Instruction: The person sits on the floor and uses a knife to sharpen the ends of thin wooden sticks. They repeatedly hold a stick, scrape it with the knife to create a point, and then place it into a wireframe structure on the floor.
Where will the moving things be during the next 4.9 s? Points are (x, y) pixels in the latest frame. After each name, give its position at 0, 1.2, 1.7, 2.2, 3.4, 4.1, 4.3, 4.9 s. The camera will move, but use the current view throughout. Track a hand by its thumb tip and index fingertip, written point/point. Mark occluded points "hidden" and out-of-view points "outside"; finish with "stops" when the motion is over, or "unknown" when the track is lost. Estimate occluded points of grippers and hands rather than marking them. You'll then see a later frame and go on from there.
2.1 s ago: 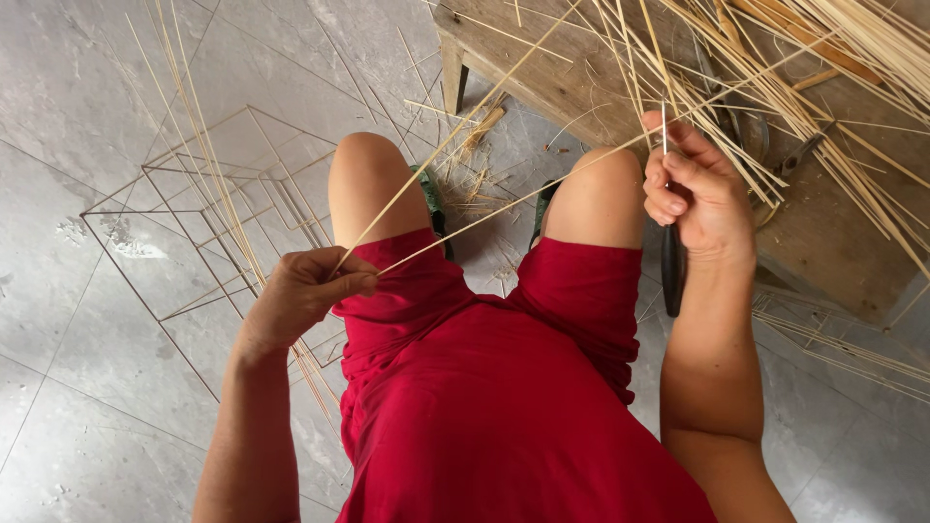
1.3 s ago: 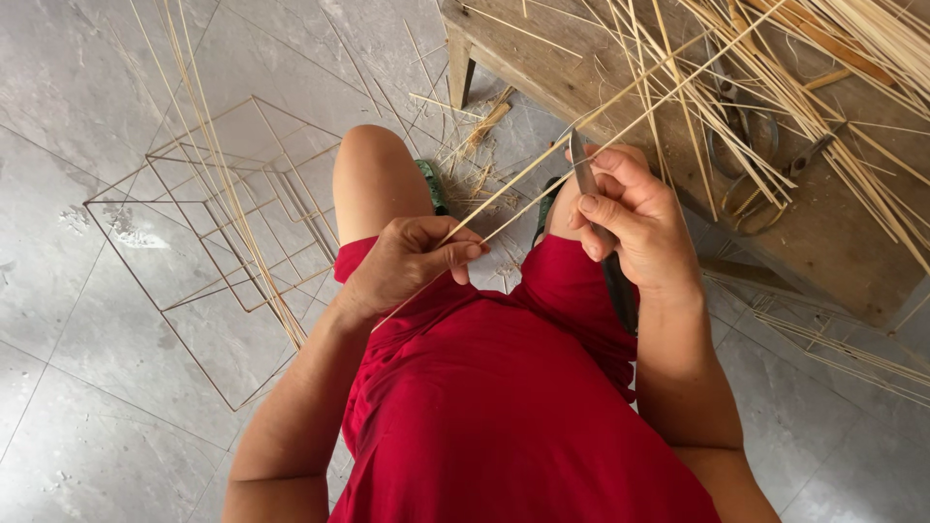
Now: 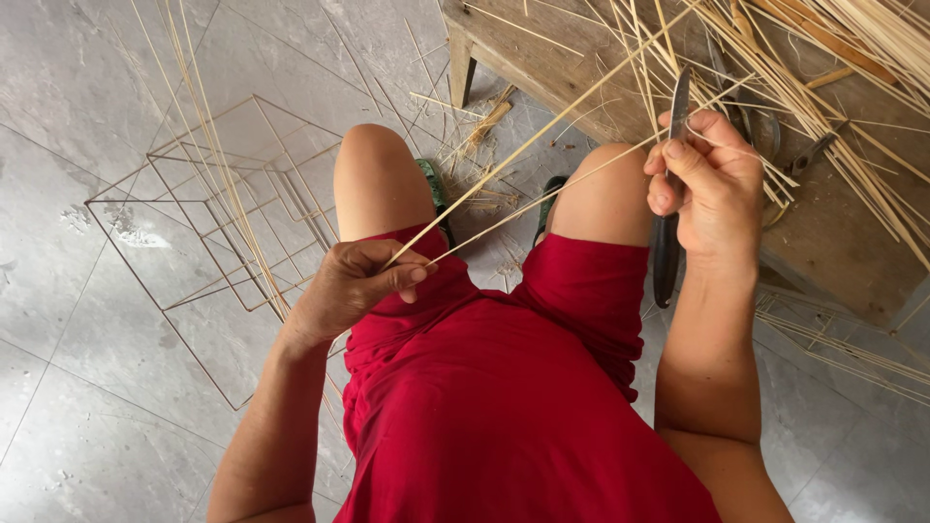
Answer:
black-handled knife: (670, 189) (539, 271) (542, 291) (549, 287) (557, 275) (547, 289) (604, 231) (605, 232)
thin bamboo stick: (559, 186) (385, 185) (503, 155) (502, 165) (508, 176) (569, 151) (560, 149) (559, 148)
thin bamboo stick: (520, 150) (352, 163) (484, 128) (470, 135) (452, 97) (448, 143) (452, 140) (439, 140)
left hand: (420, 272)/(430, 270) (375, 209)/(386, 198) (444, 225)/(452, 223) (453, 221)/(461, 219) (448, 141)/(475, 137) (442, 233)/(452, 237) (423, 235)/(431, 235) (414, 236)/(421, 234)
right hand: (672, 140)/(671, 122) (512, 246)/(485, 211) (503, 230)/(469, 190) (517, 223)/(487, 181) (533, 213)/(507, 171) (514, 225)/(488, 194) (597, 162)/(572, 130) (594, 160)/(568, 133)

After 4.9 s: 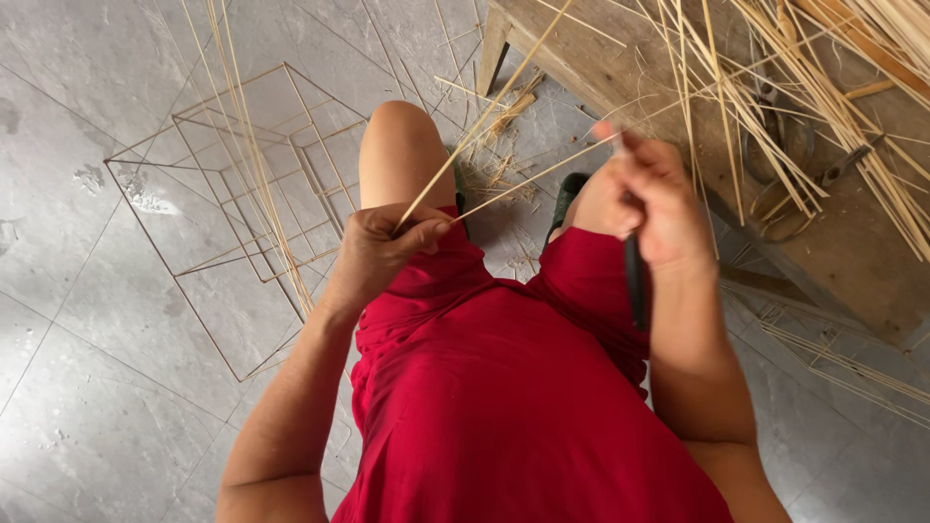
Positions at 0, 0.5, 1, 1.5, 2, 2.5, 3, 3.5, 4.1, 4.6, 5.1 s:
black-handled knife: (631, 235) (685, 222) (674, 208) (686, 189) (680, 208) (672, 177) (702, 194) (734, 153) (732, 213) (566, 274) (572, 265)
thin bamboo stick: (593, 147) (572, 146) (563, 146) (572, 144) (559, 143) (564, 141) (554, 140) (570, 147) (500, 142) (543, 165) (540, 161)
thin bamboo stick: (472, 131) (471, 131) (456, 127) (466, 130) (454, 127) (460, 129) (448, 126) (461, 129) (423, 135) (487, 139) (485, 139)
left hand: (438, 224)/(445, 223) (423, 231)/(428, 228) (420, 229)/(425, 225) (416, 233)/(421, 228) (417, 229)/(422, 225) (417, 228)/(422, 225) (416, 224)/(419, 224) (416, 228)/(421, 226) (437, 208)/(443, 208) (475, 222)/(481, 226) (459, 236)/(471, 240)
right hand: (627, 161)/(603, 133) (700, 144)/(680, 115) (666, 158)/(726, 88) (681, 131)/(698, 84) (669, 158)/(718, 82) (656, 131)/(666, 78) (683, 140)/(708, 68) (737, 93)/(748, 47) (727, 146)/(748, 93) (530, 227)/(503, 191) (550, 203)/(525, 167)

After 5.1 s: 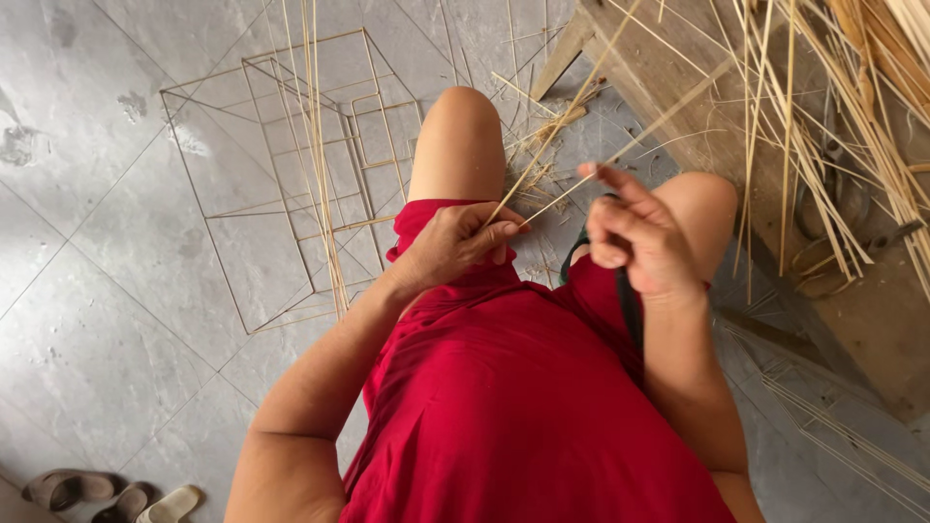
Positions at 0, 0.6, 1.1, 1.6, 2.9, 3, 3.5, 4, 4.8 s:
black-handled knife: (620, 273) (614, 258) (597, 262) (596, 268) (810, 100) (829, 124) (841, 145) (645, 189) (746, 282)
thin bamboo stick: (603, 166) (319, 134) (314, 150) hidden hidden hidden hidden hidden hidden
thin bamboo stick: (552, 134) (310, 129) (303, 153) hidden hidden hidden hidden hidden hidden
flat yellowish bamboo strip: hidden hidden hidden hidden (794, 43) (824, 50) (835, 111) (616, 142) (698, 196)
left hand: (511, 225)/(519, 232) (331, 169)/(340, 152) (323, 223)/(299, 204) (341, 247)/(321, 221) (326, 224)/(288, 207) (319, 209)/(290, 188) (516, 184)/(533, 151) (641, 354)/(685, 348) (682, 206)/(733, 173)
right hand: (612, 208)/(592, 168) (605, 204)/(585, 178) (582, 208)/(563, 190) (585, 211)/(565, 193) (791, 74)/(797, 74) (816, 56)/(821, 54) (838, 70)/(827, 90) (612, 143)/(616, 152) (802, 257)/(794, 160)

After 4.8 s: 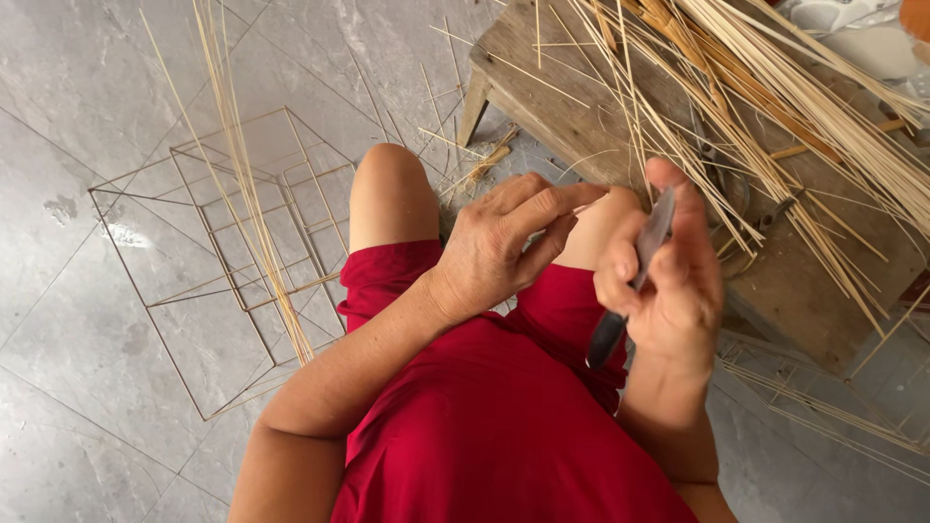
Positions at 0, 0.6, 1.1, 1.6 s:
black-handled knife: (632, 276) (609, 300) stops
right hand: (664, 248)/(645, 171) (640, 257)/(617, 194) (632, 253)/(611, 198) (630, 252)/(612, 198)

